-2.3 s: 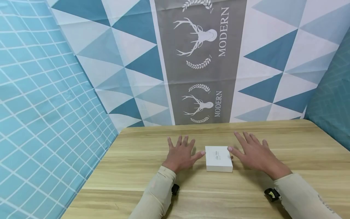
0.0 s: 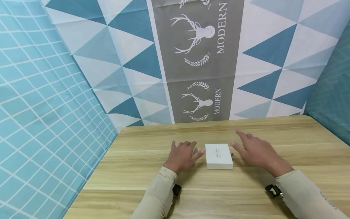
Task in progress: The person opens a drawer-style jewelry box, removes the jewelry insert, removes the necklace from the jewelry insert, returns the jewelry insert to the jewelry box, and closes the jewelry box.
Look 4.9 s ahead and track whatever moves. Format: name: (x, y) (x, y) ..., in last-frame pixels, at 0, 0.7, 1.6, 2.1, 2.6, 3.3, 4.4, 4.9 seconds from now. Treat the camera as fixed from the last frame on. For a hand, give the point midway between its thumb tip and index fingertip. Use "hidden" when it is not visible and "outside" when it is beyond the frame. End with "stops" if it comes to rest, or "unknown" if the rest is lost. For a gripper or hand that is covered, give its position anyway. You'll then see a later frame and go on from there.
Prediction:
left hand: (197, 148) (198, 149) (198, 149) (199, 149) (199, 151) (201, 152) (203, 158) (205, 157)
right hand: (233, 137) (232, 142) (232, 146) (231, 148) (232, 150) (231, 153) stops

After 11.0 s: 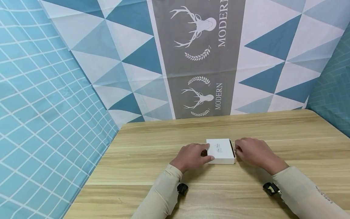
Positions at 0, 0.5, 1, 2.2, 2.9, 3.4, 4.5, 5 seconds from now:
right hand: (237, 152) (238, 152) (238, 152) (240, 152) (241, 151) (241, 151) stops

